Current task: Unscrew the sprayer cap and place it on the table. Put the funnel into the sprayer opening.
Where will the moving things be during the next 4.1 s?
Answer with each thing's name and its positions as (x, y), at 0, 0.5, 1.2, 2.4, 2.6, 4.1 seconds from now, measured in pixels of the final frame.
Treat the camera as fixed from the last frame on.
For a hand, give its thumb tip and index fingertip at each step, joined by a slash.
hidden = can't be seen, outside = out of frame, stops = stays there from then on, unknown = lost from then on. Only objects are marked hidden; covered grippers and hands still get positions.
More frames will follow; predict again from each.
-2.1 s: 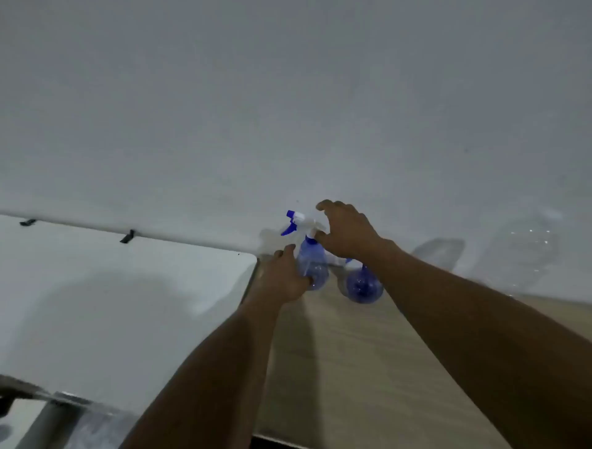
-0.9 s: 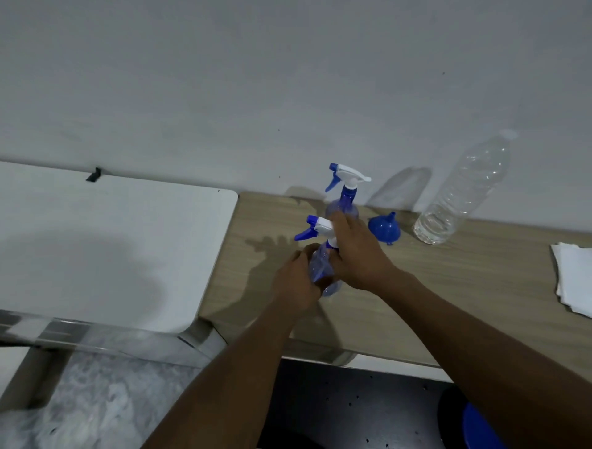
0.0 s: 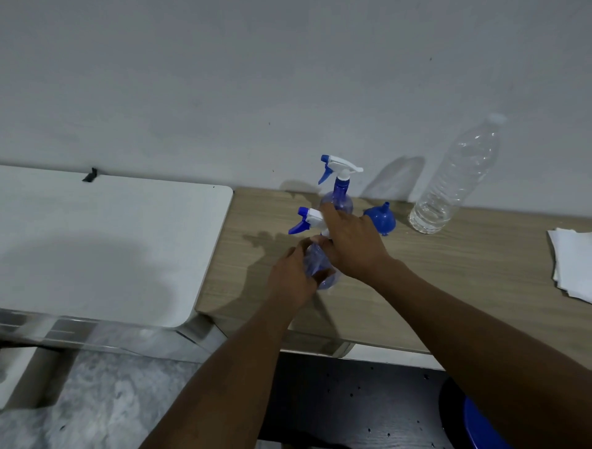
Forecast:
light blue tapered spray bottle: (321, 265) (322, 264) (323, 266) (305, 264) (305, 263) (313, 252)
white spray head with dark blue trigger: (313, 218) (314, 221) (315, 221) (344, 282) (337, 288) (339, 295)
blue funnel: (380, 218) (380, 218) (380, 218) (380, 218) (380, 218) (354, 209)
left hand: (327, 270)/(313, 253) (329, 271)/(315, 249) (329, 273)/(315, 254) (314, 277)/(296, 249) (314, 275)/(297, 248) (324, 264)/(306, 237)
right hand: (317, 234)/(320, 210) (320, 245)/(316, 210) (322, 248)/(316, 212) (346, 292)/(346, 273) (343, 293)/(344, 278) (345, 205)/(363, 198)

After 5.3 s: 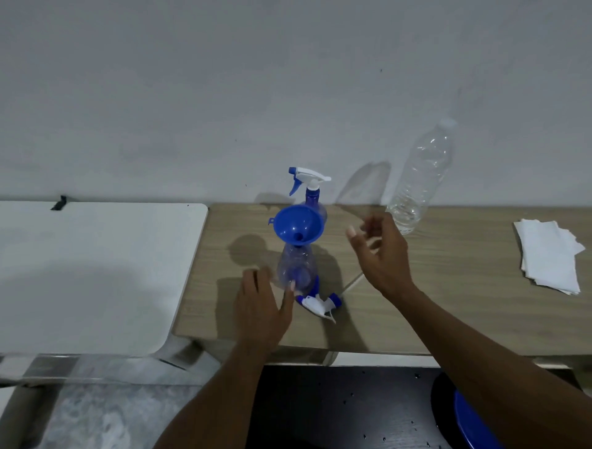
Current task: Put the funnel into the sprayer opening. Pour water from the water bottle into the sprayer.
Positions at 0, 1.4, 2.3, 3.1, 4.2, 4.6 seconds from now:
large clear water bottle: (421, 178) (428, 237) (428, 246) (430, 244) (393, 236) (396, 229)
small white bottle cap: (448, 124) (464, 184) (464, 217) (423, 297) stops
left hand: (293, 286)/(271, 278) (458, 251)/(409, 211) (453, 263)/(409, 222) (423, 229)/(380, 228) (308, 261)/(292, 243) (307, 259)/(292, 239)
right hand: (345, 232)/(360, 224) (455, 197)/(435, 172) (454, 230)/(454, 219) (418, 265)/(418, 216) (373, 254)/(363, 199) (375, 243)/(358, 189)

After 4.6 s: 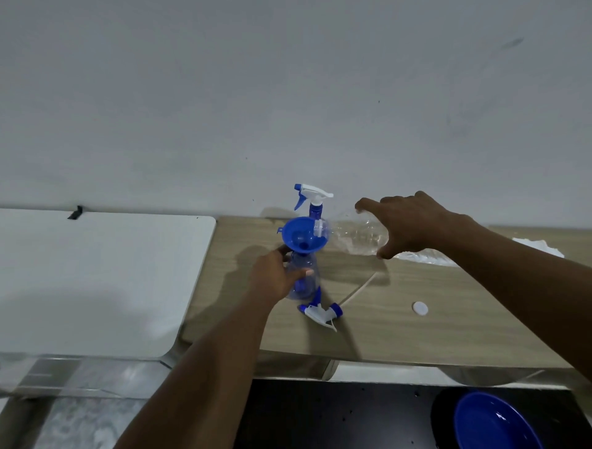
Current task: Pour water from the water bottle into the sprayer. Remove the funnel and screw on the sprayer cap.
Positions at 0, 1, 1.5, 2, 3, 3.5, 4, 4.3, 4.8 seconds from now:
large clear water bottle: (393, 240) (404, 228) (405, 224) (390, 249) (396, 222) stops
right hand: (374, 253)/(359, 204) (379, 248)/(358, 198) (378, 245)/(356, 194) (366, 267)/(364, 214) (390, 209)/(444, 197) (289, 259)/(304, 205) (289, 253)/(305, 197) stops

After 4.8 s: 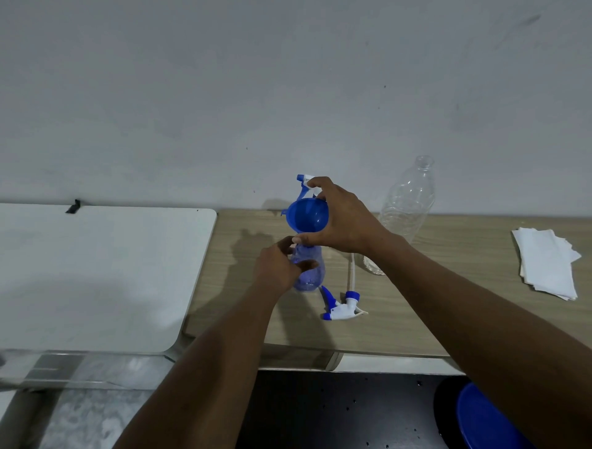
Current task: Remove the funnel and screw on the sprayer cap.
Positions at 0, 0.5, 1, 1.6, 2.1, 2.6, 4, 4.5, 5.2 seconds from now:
light blue tapered spray bottle: (309, 268) (304, 266) (290, 266) (287, 265) (287, 266) (288, 266) (287, 272) stops
white spray head with dark blue trigger: (342, 310) (342, 310) (342, 310) (342, 310) (340, 314) (344, 235) (272, 228) (276, 228) (279, 223)
blue funnel: (307, 216) (314, 213) (311, 234) (320, 264) (317, 275) stops
left hand: (318, 260)/(298, 246) (315, 262)/(298, 244) (300, 265)/(284, 242) (298, 265)/(281, 240) (296, 265)/(282, 243) (296, 264)/(282, 242) (295, 267)/(282, 246) stops
right hand: (294, 241)/(308, 184) (302, 232)/(313, 189) (316, 230)/(313, 229) (311, 276)/(336, 261) (328, 325)/(338, 298) (338, 231)/(345, 241) (284, 247)/(277, 231) (283, 244)/(281, 232) (278, 249)/(284, 227)

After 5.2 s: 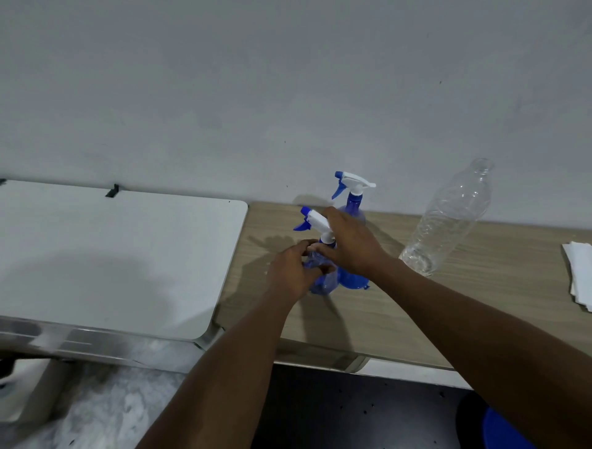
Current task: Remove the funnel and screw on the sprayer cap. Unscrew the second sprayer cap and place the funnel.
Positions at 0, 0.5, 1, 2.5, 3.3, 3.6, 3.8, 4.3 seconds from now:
light blue tapered spray bottle: (322, 272) (323, 272) (323, 274) (407, 366) (386, 334) (322, 230) (298, 204) (300, 207)
white spray head with dark blue trigger: (317, 220) (319, 220) (322, 221) (362, 281) (344, 257) (307, 168) (298, 160) (289, 161)
left hand: (333, 265)/(321, 246) (330, 264)/(319, 244) (332, 269)/(322, 250) (256, 276)/(254, 271) (255, 272)/(259, 265) (255, 243)/(259, 235) (267, 227)/(267, 219) (292, 223)/(293, 216)
right hand: (315, 246)/(322, 224) (320, 247)/(323, 223) (318, 250)/(323, 220) (345, 280)/(350, 299) (335, 261)/(342, 258) (305, 180)/(315, 178) (300, 172)/(306, 169) (286, 168)/(299, 167)

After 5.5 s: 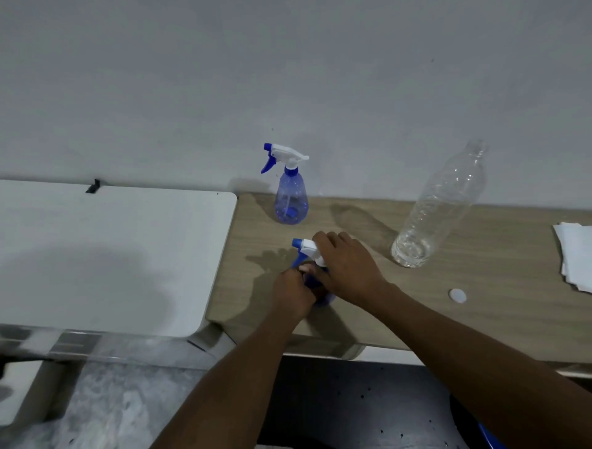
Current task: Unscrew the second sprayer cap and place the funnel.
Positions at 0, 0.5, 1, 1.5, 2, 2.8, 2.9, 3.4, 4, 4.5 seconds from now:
dark blue round spray bottle: (319, 289) (319, 286) (318, 288) (317, 286) (319, 285) (288, 285) (289, 285) (299, 291) (319, 292) (350, 293)
white spray head with blue trigger: (308, 248) (305, 250) (307, 250) (305, 250) (304, 253) (313, 253) (313, 265) (325, 269) stops
blue funnel: (344, 262) (344, 262) (344, 262) (344, 262) (344, 262) (344, 262) (344, 262) (344, 262) (365, 271) (366, 239)
left hand: (322, 287)/(314, 282) (323, 289)/(312, 272) (325, 291)/(317, 266) (328, 291)/(317, 267) (330, 295)/(319, 270) (301, 294)/(289, 275) (300, 295)/(289, 276) (311, 302)/(302, 276) (333, 303)/(321, 275) (364, 306)/(344, 282)
right hand: (304, 266)/(318, 248) (311, 268)/(313, 245) (309, 275)/(314, 244) (315, 273)/(306, 246) (312, 261)/(315, 258) (319, 255)/(321, 248) (322, 269)/(325, 262) (337, 260)/(346, 245) (365, 287)/(368, 259) (361, 228)/(371, 220)

